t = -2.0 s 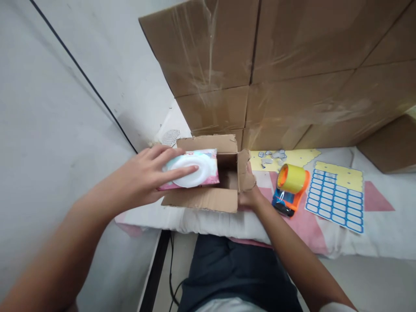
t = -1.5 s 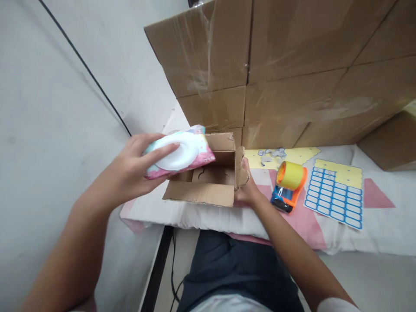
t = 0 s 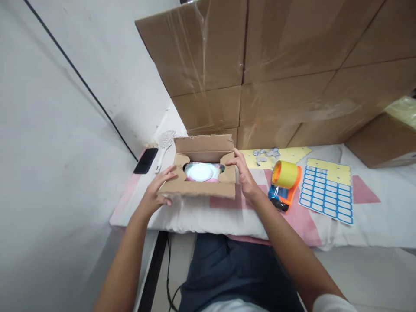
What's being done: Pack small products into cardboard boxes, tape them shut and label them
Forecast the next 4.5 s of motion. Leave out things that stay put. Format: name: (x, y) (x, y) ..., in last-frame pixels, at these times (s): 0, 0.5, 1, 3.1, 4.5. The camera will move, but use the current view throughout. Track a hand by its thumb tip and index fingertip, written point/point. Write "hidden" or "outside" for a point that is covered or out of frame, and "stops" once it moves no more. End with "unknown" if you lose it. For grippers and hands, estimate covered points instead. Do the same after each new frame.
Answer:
small cardboard box: (204, 170) (205, 174) (206, 174) (202, 180) (209, 174)
orange and blue tape dispenser: (284, 185) (284, 185) (282, 186) (301, 199) (275, 179)
left hand: (173, 200)/(176, 178) (203, 181)/(202, 165) (212, 183)/(205, 166) (184, 205)/(186, 200) (192, 163)/(184, 159)
right hand: (238, 177)/(225, 165) (231, 171)/(226, 151) (281, 177)/(282, 172) (331, 180)/(314, 192) (288, 163)/(281, 175)

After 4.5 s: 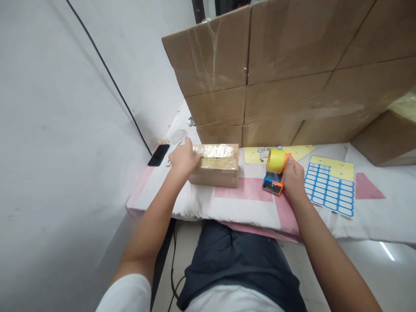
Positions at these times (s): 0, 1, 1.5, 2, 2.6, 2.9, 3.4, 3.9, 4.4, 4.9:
orange and blue tape dispenser: (276, 172) (415, 169) (403, 178) stops
sheet of blue-bordered labels: (330, 185) (330, 185) (330, 185) (317, 181) (277, 201) (273, 199) (281, 201) (275, 210) (275, 203) (275, 204)
left hand: (200, 155)/(193, 150) (204, 170)/(206, 157) (203, 170)/(208, 155) (248, 181)/(252, 171) (264, 189)/(250, 169) (269, 199)/(270, 184) (267, 200)/(273, 184) (267, 201)/(275, 182) (269, 198)/(269, 194) (253, 186)/(255, 187)
right hand: (289, 156)/(282, 169) (381, 164)/outside (384, 179)/outside (330, 181)/(335, 173) (279, 196)/(272, 187) (274, 192)/(263, 187) (274, 199)/(263, 187) (269, 197)/(265, 193) (273, 197)/(266, 190) (284, 195)/(276, 194)

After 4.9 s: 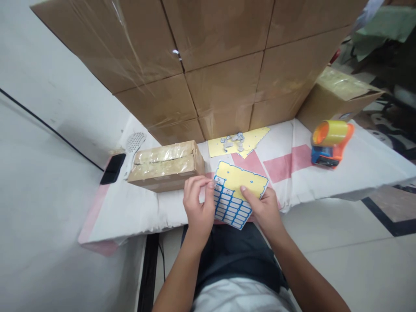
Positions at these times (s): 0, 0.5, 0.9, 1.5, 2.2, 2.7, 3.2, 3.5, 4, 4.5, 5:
small cardboard box: (166, 166) (166, 166) (166, 166) (166, 166) (169, 165) (167, 166) (168, 168) (166, 168) (165, 170) (180, 201) (414, 252)
orange and blue tape dispenser: (331, 143) (331, 143) (331, 143) (331, 143) (331, 143) (331, 143) (333, 138) (298, 141) (322, 146) stops
sheet of blue-bordered labels: (237, 194) (264, 167) stops
small label sticker: hidden (212, 184) (216, 190) (212, 165) (199, 162) (198, 164) (197, 164) (197, 164) (197, 164) (214, 208) hidden
left hand: (210, 183)/(213, 184) (208, 186)/(205, 179) (217, 190)/(215, 190) (171, 181)/(169, 174) (153, 167)/(136, 157) (154, 169)/(134, 158) (154, 169)/(136, 159) (152, 172)/(120, 168) (148, 177)/(130, 173) (154, 192)/(142, 179) (287, 212)/(270, 171)
right hand: (240, 185)/(236, 184) (273, 145)/(279, 143) (215, 191)/(213, 191) (214, 167)/(211, 170) (202, 164)/(200, 161) (199, 172)/(196, 161) (313, 153)/(341, 142) (292, 158)/(301, 140) (251, 187)/(259, 147) (209, 250)/(232, 172) outside

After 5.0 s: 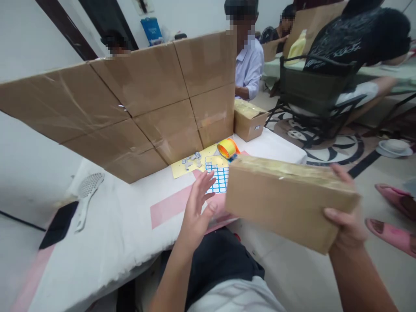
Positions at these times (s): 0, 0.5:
small cardboard box: (289, 199) (269, 137)
left hand: (210, 198)/(202, 174) (184, 211)/(181, 198)
right hand: (319, 204)/(337, 164) (273, 152)/(298, 133)

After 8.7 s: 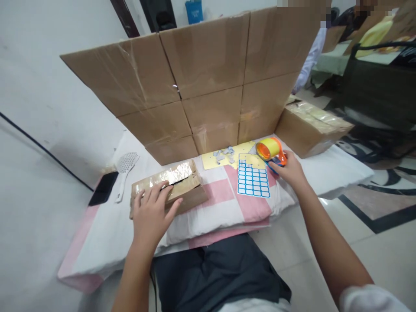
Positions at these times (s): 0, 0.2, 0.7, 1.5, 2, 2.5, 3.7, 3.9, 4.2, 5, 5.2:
orange and blue tape dispenser: (271, 153) (265, 151) (250, 176) (246, 189) (242, 194) (256, 186) (289, 168) (286, 167) stops
strip of clear tape: hidden hidden hidden hidden hidden (258, 243) hidden hidden (175, 239) (144, 253) (138, 236)
left hand: (180, 198)/(175, 187) (179, 198)/(174, 184) (219, 216)/(221, 212) (249, 214)/(249, 223) (250, 228)/(249, 233) (257, 249)/(257, 262) (167, 263)/(172, 242) (166, 257)/(166, 227) (175, 267)/(173, 231) (145, 275)/(143, 248) (148, 266)/(143, 245)
right hand: (268, 162)/(279, 150) (262, 155)/(266, 147) (246, 166)/(247, 166) (247, 180)/(249, 184) (242, 182)/(243, 180) (253, 166)/(256, 168) (299, 147)/(295, 154) (293, 147)/(300, 153) (219, 233)/(218, 225) (149, 255)/(155, 251) (145, 229)/(153, 230)

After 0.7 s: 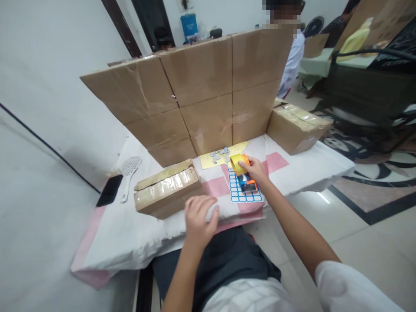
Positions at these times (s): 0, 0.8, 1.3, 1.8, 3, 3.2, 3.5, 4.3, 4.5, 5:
orange and blue tape dispenser: (242, 172) (237, 182) (233, 186) (244, 178) (277, 164) (274, 163) stops
strip of clear tape: hidden hidden hidden (246, 225) hidden hidden (176, 225) (150, 239) (145, 221) (150, 180)
left hand: (214, 206)/(216, 202) (239, 201)/(240, 211) (239, 212)/(240, 219) (246, 230)/(247, 243) (170, 247)/(174, 233) (169, 239)/(168, 219) (176, 245)/(174, 220) (152, 256)/(148, 237) (153, 251)/(148, 237) (145, 248)/(140, 235)
right hand: (238, 163)/(240, 164) (236, 174)/(239, 178) (232, 175)/(234, 174) (238, 159)/(243, 163) (281, 145)/(280, 151) (277, 145)/(284, 150) (212, 215)/(212, 210) (154, 238)/(159, 236) (151, 215)/(158, 216) (151, 177)/(154, 178)

